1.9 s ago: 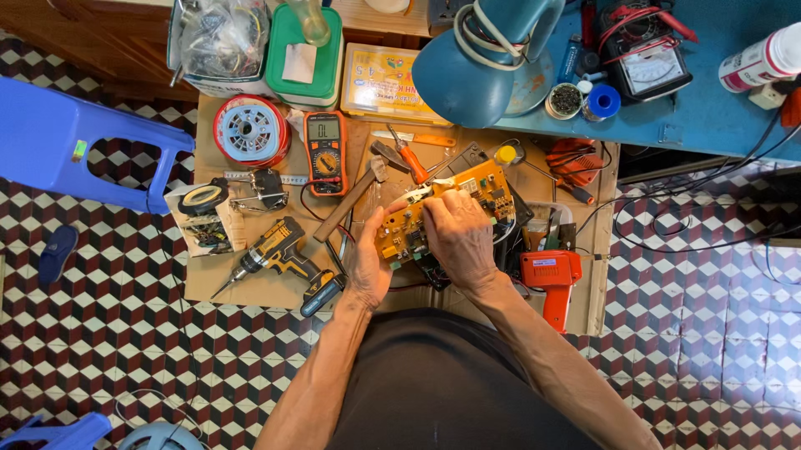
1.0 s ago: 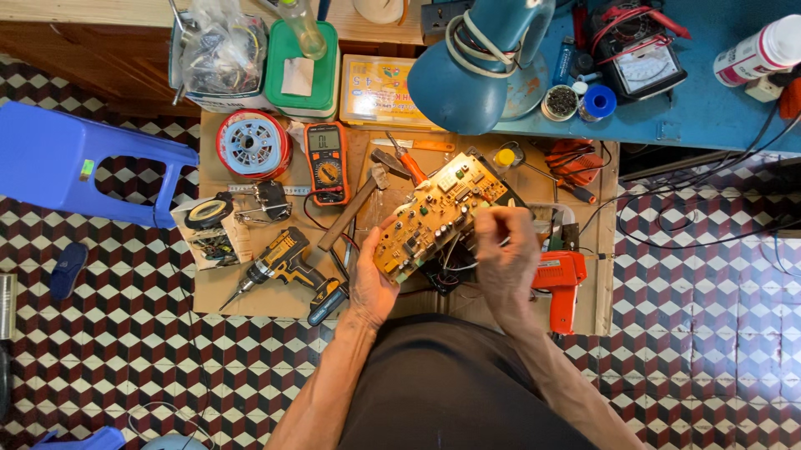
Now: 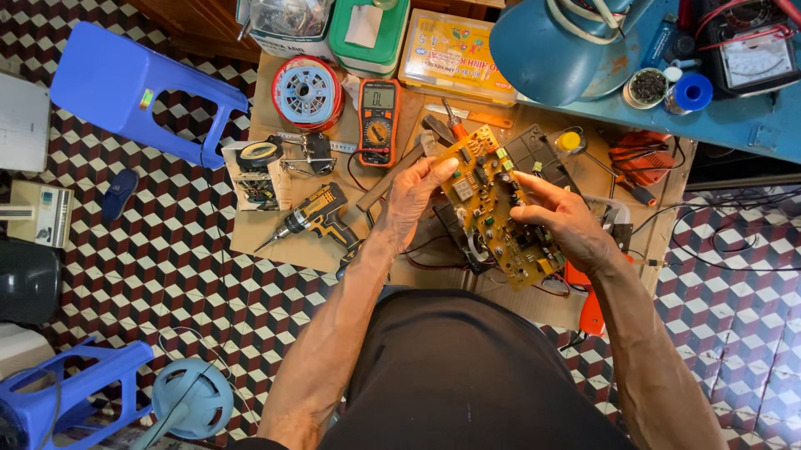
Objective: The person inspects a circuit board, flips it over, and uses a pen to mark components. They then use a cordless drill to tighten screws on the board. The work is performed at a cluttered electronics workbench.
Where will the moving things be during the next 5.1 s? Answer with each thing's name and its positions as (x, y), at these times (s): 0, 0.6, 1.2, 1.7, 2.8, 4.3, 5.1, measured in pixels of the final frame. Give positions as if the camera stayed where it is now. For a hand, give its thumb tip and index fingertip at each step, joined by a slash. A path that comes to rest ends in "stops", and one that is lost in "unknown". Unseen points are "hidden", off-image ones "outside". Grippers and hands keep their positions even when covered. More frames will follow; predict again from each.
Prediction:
yellow and green circuit board: (497, 207) (477, 187) (451, 198) (418, 230) (450, 180) (398, 193) (459, 174)
left hand: (447, 165)/(457, 160) (408, 175)/(417, 168) (382, 190)/(393, 183) (349, 219)/(361, 214) (389, 195)/(400, 190) (340, 169)/(351, 169) (444, 224)/(425, 164)
right hand: (515, 212)/(515, 174) (556, 210)/(545, 197) (532, 212)/(520, 198) (491, 214)/(477, 198) (449, 240)/(451, 223) (430, 252)/(430, 229) (462, 177)/(463, 187)

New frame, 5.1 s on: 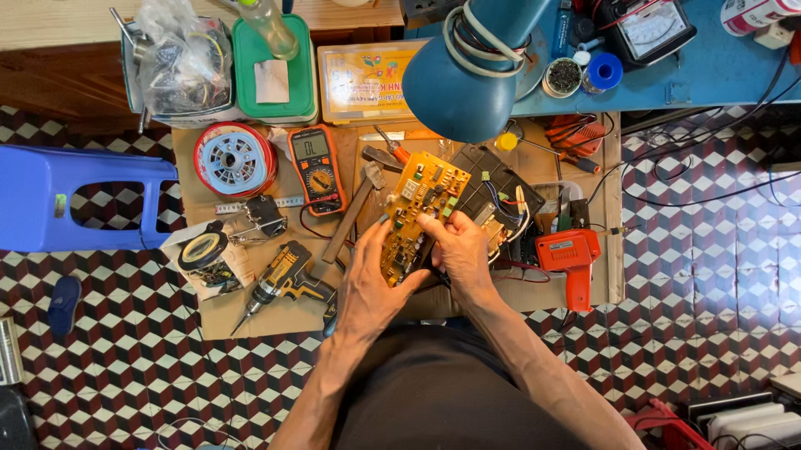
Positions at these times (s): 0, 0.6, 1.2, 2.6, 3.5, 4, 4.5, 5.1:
yellow and green circuit board: (419, 215) (398, 192) (402, 185) (401, 174) (404, 173) (398, 177) (399, 179) (395, 185)
left hand: (421, 271)/(383, 218) (359, 214)/(385, 212) (360, 219)/(404, 206) (372, 217)/(402, 214) (372, 218)/(404, 216) (366, 217)/(398, 210) (365, 218)/(393, 212) (362, 222)/(390, 215)
right hand: (423, 217)/(427, 222) (464, 198)/(454, 196) (457, 184)/(450, 174) (417, 239)/(412, 240) (414, 245)/(411, 247) (419, 237)/(413, 236) (421, 229)/(417, 234) (424, 228)/(424, 228)

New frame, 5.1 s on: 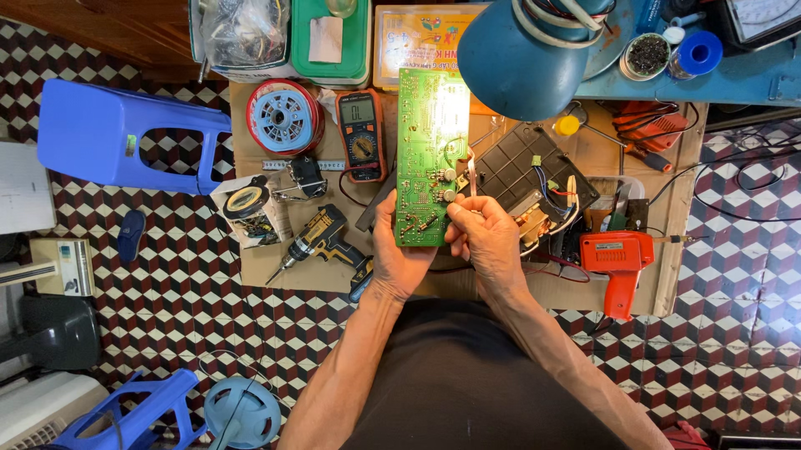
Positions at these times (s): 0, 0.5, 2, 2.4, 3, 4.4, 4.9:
yellow and green circuit board: (431, 157) (440, 159) (430, 151) (426, 147) (430, 133) (454, 173) (460, 177)
left hand: (391, 192)/(421, 188) (398, 194)/(421, 191) (403, 193)/(427, 186) (419, 196)/(431, 179) (434, 182)/(432, 169) (430, 230)/(416, 198) (457, 239)/(412, 171)
right hand: (455, 207)/(456, 207) (472, 193)/(465, 194) (453, 207)/(457, 193) (451, 209)/(455, 190) (450, 206)/(451, 189) (426, 201)/(427, 183) (460, 207)/(453, 188)

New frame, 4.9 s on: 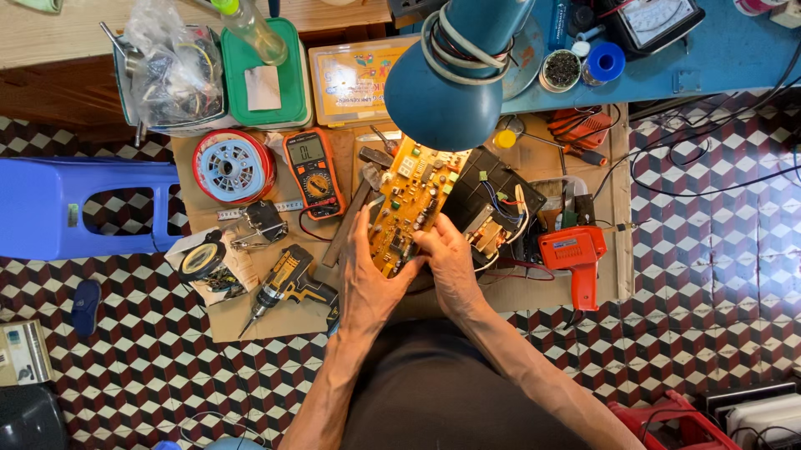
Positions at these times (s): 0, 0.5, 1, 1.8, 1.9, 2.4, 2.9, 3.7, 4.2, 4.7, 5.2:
yellow and green circuit board: (412, 204) (420, 214) (407, 212) (415, 212) (418, 210) (433, 214) stops
small green wired connector plug: (483, 176) (483, 176) (483, 176) (483, 170) (484, 169) (513, 183) (508, 189) (519, 185) (526, 180) (520, 182) (499, 183)
left hand: (420, 263)/(364, 206) (403, 186)/(404, 201) (399, 189)/(407, 191) (408, 184)/(414, 181) (410, 183)/(416, 180) (426, 187)/(428, 187) (433, 191)/(435, 188) stops
right hand: (418, 232)/(408, 215) (430, 235)/(420, 213) (525, 166)/(522, 164) (482, 174)/(491, 174) (479, 174)/(490, 172) (511, 190)/(519, 179) (507, 199)/(509, 181) (518, 196)/(522, 181) (526, 191)/(528, 176) (521, 193)/(522, 178) (500, 193)/(503, 179)

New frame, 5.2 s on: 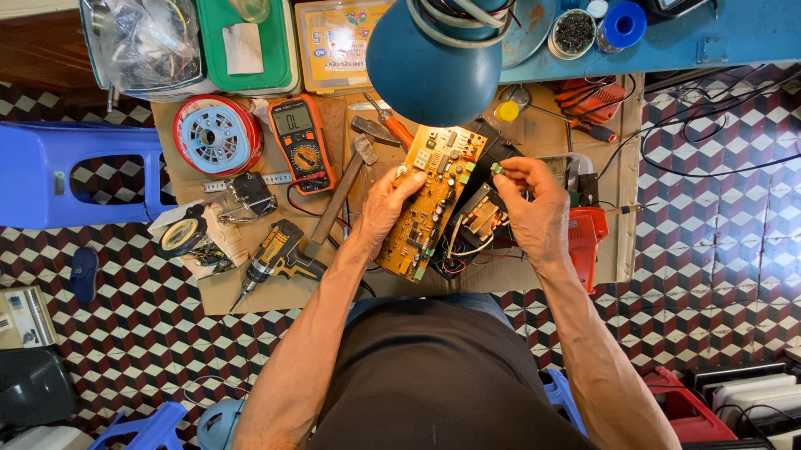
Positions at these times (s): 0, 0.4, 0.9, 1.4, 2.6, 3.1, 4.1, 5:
small green wired connector plug: (497, 169) (482, 170) (537, 145) (532, 148) (477, 171) (474, 172) (470, 174) (469, 181)
left hand: (421, 177)/(426, 175) (423, 178)/(427, 173) (418, 174)/(421, 171) (416, 174)/(421, 172) (420, 176)/(425, 174) (423, 177)/(424, 171) (442, 174)/(441, 175) (442, 177)/(444, 180)
right hand: (498, 180)/(502, 165) (483, 180)/(489, 165) (537, 156)/(541, 144) (534, 159)/(538, 147) (476, 178)/(481, 169) (476, 181)/(481, 171) (477, 183)/(476, 170) (477, 187)/(478, 178)

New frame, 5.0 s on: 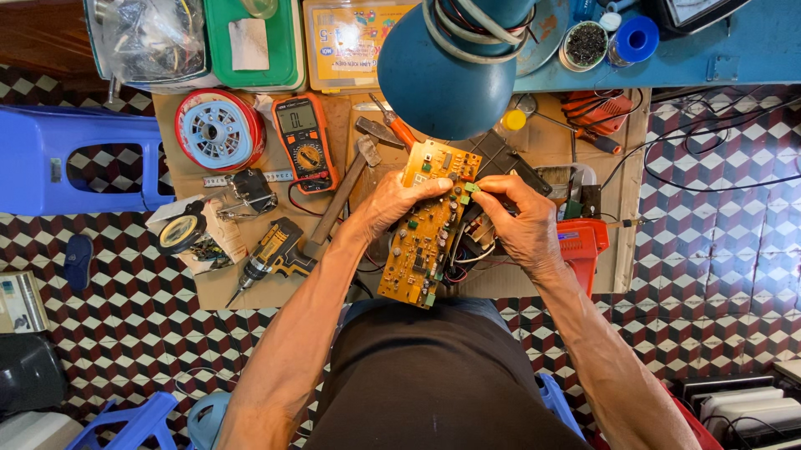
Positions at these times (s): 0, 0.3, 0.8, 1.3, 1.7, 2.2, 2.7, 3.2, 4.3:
yellow and green circuit board: (428, 222) (430, 222) (421, 208) (438, 195) (438, 190) (422, 207) stops
small green wired connector plug: (471, 188) (471, 188) (467, 180) (473, 178) (482, 171) (469, 187) stops
left hand: (445, 184)/(446, 186) (447, 186)/(448, 183) (446, 176)/(441, 171) (451, 175)/(425, 141) (409, 180)/(394, 155) (278, 201)/(315, 207) (286, 178)/(294, 193) outside (448, 350)/(436, 341)
right hand: (479, 196)/(481, 186) (479, 196)/(481, 185) (589, 178)/(589, 162) (565, 204)/(564, 194) (553, 164)/(550, 165) (554, 198)/(555, 190) (533, 217)/(564, 196) (428, 233)/(443, 201) (460, 299)/(438, 296)

